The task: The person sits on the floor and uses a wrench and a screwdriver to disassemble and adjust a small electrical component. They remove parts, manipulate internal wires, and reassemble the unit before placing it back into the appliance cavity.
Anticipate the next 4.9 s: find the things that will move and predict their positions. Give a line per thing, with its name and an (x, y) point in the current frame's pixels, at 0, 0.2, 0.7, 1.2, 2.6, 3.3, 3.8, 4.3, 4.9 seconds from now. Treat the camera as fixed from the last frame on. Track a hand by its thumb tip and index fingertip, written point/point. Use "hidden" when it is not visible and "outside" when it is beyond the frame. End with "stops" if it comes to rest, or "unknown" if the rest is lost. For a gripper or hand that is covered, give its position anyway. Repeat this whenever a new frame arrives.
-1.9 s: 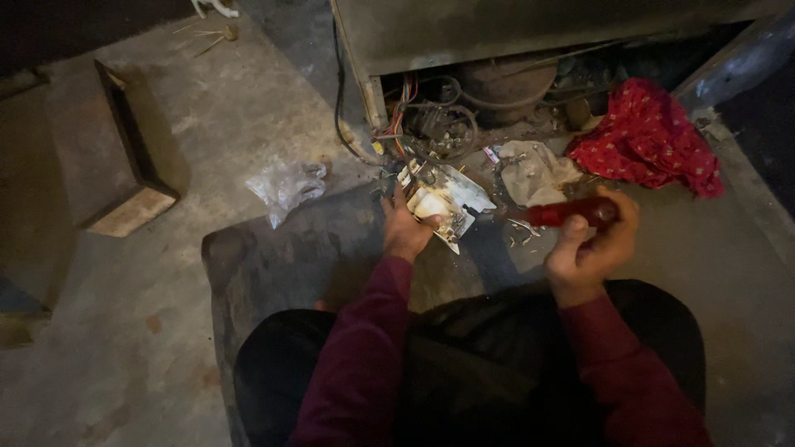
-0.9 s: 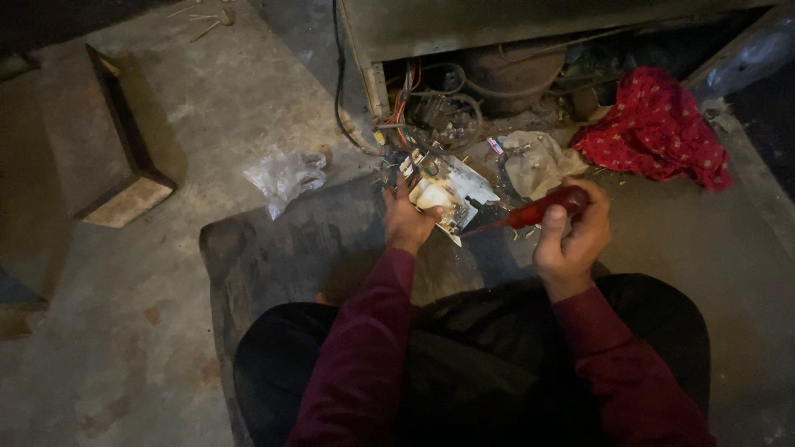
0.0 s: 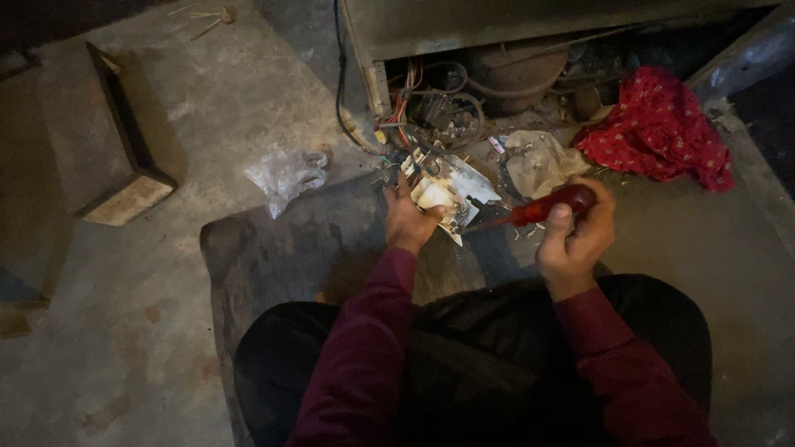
red-handled screwdriver: (537, 210) (536, 208) (538, 207) (539, 209) (576, 191) (578, 205) hidden hidden hidden
left hand: (444, 209)/(397, 171) (445, 209)/(396, 169) (443, 234)/(437, 203) (458, 231)/(454, 217) (452, 230)/(455, 220) stops
right hand: (560, 206)/(571, 181) (564, 203)/(577, 178) (559, 199)/(572, 178) (559, 199)/(573, 176) (617, 177)/(624, 160) (613, 163)/(612, 157) (496, 234)/(499, 216) (498, 272)/(498, 247) (501, 258)/(503, 239)

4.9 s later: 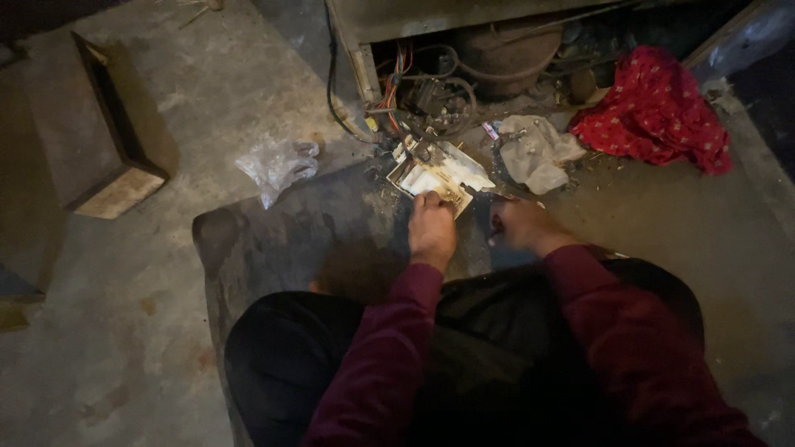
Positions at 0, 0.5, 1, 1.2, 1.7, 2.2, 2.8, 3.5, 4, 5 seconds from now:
red-handled screwdriver: hidden (513, 189) (557, 177) (555, 179) (493, 191) (501, 185) (498, 204) stops
left hand: (447, 220)/(450, 210) (447, 220)/(451, 209) (451, 231)/(448, 214) (448, 230)/(450, 213) (431, 204)/(437, 182) (443, 205)/(432, 169) stops
right hand: (497, 246)/(499, 226) (506, 192)/(510, 184) (534, 150)/(545, 148) (529, 155)/(540, 151) (480, 198)/(485, 177) (500, 200)/(514, 192) (468, 223)/(468, 210) (458, 227)/(459, 214) stops

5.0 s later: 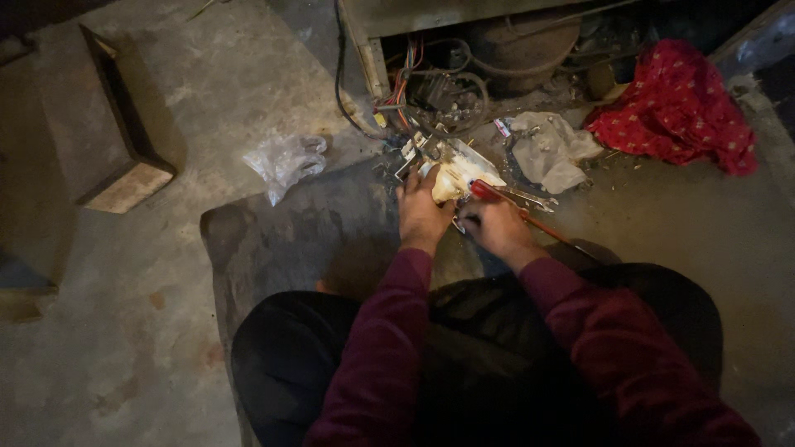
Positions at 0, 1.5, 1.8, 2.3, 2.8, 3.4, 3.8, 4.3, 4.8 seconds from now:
red-handled screwdriver: (508, 205) (508, 205) (508, 205) (508, 205) (508, 205) (494, 198) (496, 197) (544, 149) (563, 148)
left hand: (453, 203)/(438, 164) (455, 205)/(440, 164) (451, 204)/(438, 166) (463, 233)/(454, 220) (461, 220)/(458, 209) (456, 221)/(456, 215) (458, 221)/(457, 211) (457, 219)/(460, 209) (454, 226)/(462, 208)
right hand: (464, 225)/(461, 216) (464, 218)/(461, 214) (465, 218)/(462, 215) (465, 216)/(462, 213) (465, 212)/(463, 212) (490, 207)/(497, 182) (491, 205)/(499, 186) (537, 149)/(559, 123) (565, 151)/(584, 127)

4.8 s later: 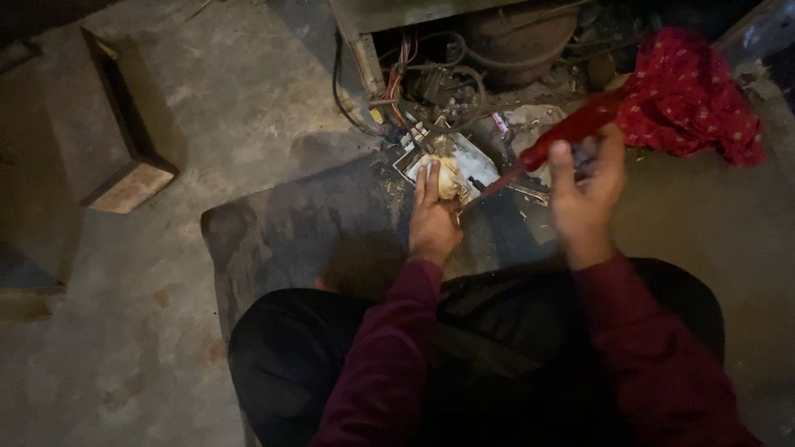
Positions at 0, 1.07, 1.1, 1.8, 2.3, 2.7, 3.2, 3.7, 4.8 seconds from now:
red-handled screwdriver: (555, 140) (525, 157) (525, 157) (519, 163) (518, 167) (518, 163) (515, 160) (515, 162) (513, 169)
right hand: (560, 143)/(580, 119) (523, 153)/(554, 126) (522, 153)/(555, 123) (509, 168)/(558, 132) (522, 160)/(562, 141) (535, 154)/(569, 142) (535, 149)/(553, 134) (511, 156)/(540, 129) (514, 149)/(552, 145)

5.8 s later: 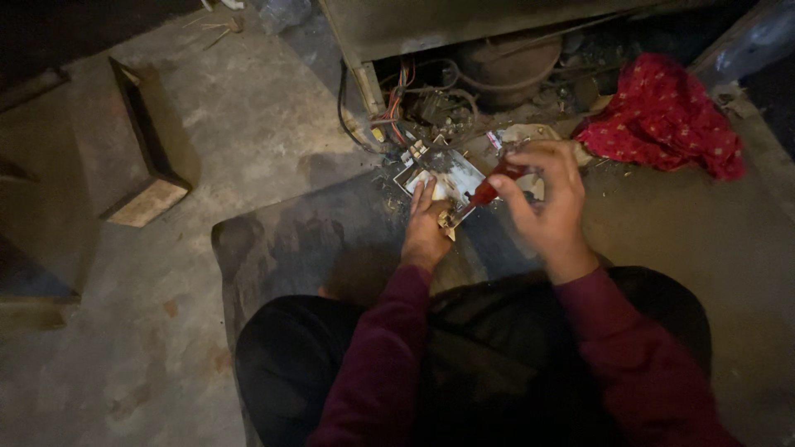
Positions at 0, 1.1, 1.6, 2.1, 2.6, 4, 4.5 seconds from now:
red-handled screwdriver: (494, 183) (476, 189) (488, 193) (487, 191) stops
right hand: (494, 173)/(513, 153) (484, 185)/(506, 170) (485, 189)/(506, 159) (488, 192)/(494, 164) (506, 179)/(509, 158) (481, 187)/(498, 157) (485, 190)/(490, 159)

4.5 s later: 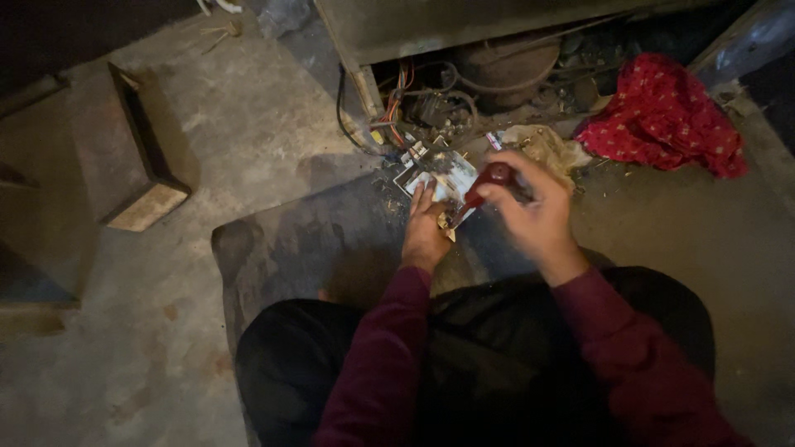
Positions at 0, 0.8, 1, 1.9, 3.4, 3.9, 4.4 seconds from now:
red-handled screwdriver: (483, 186) (486, 193) (478, 197) (450, 198) (453, 190) (450, 191) (450, 184)
white electrical box with wires: (441, 180) (444, 182) (417, 188) stops
left hand: (449, 234)/(453, 206) (450, 233)/(454, 204) (473, 221)/(473, 197) (457, 213)/(461, 183) (475, 185)/(476, 164) (473, 188)/(467, 168) (486, 185)/(485, 166)
right hand: (484, 189)/(489, 158) (483, 178)/(488, 158) (493, 180)/(478, 148) (446, 198)/(444, 168) (448, 208)/(453, 166) (450, 202)/(442, 169) (445, 202)/(438, 166)

